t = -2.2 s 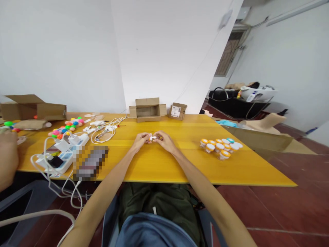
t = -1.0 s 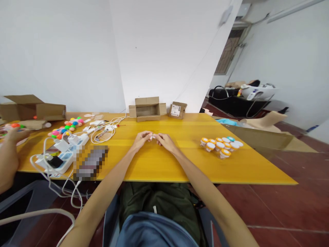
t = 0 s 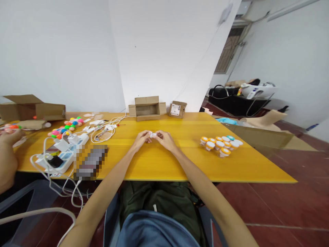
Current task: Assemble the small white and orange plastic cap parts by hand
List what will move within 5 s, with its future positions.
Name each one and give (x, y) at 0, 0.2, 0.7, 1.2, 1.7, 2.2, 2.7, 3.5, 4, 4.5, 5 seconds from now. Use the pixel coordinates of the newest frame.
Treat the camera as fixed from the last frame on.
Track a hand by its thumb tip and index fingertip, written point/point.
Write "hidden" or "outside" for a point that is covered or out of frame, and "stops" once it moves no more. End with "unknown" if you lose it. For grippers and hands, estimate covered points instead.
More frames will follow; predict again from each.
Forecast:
left hand: (153, 132)/(152, 136) (152, 131)/(152, 138) (153, 130)/(151, 139) (153, 131)/(151, 138) (152, 131)/(151, 138) (154, 131)/(152, 138) (154, 132)/(152, 138) (155, 141)/(154, 134) stops
right hand: (152, 137)/(152, 137) (152, 138)/(151, 137) (153, 138)/(152, 137) (151, 138)/(153, 138) (152, 138)/(152, 137) (152, 136)/(155, 139) (152, 135)/(156, 141) (153, 130)/(158, 142) (151, 134)/(153, 141) (151, 136)/(153, 139) (150, 137)/(153, 138)

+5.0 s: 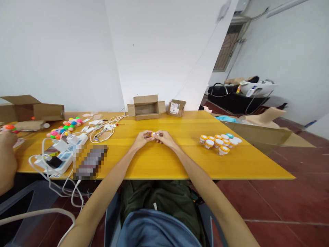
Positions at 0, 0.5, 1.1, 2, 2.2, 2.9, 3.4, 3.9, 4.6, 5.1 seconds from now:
left hand: (155, 139)/(153, 134) (154, 140)/(152, 134) (153, 140)/(153, 134) (153, 135)/(152, 134) (153, 133)/(151, 134) (153, 135)/(152, 135) stops

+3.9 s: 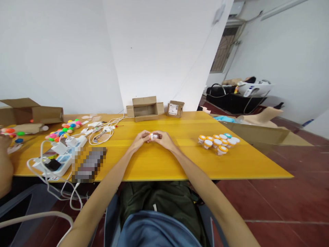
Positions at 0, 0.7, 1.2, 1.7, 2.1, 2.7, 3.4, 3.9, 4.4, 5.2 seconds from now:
left hand: (153, 136)/(151, 135) (153, 137)/(151, 135) (152, 137)/(150, 134) (153, 139)/(150, 134) (154, 139)/(150, 135) (155, 141)/(152, 136) (155, 144)/(151, 137) (153, 143)/(151, 138) stops
right hand: (149, 140)/(149, 136) (150, 141)/(150, 136) (151, 138)/(151, 134) (151, 132)/(155, 140) (150, 133)/(152, 140) (149, 139)/(152, 137) (150, 136)/(153, 140) (152, 139)/(151, 136) (151, 138)/(149, 137) (150, 139)/(147, 137)

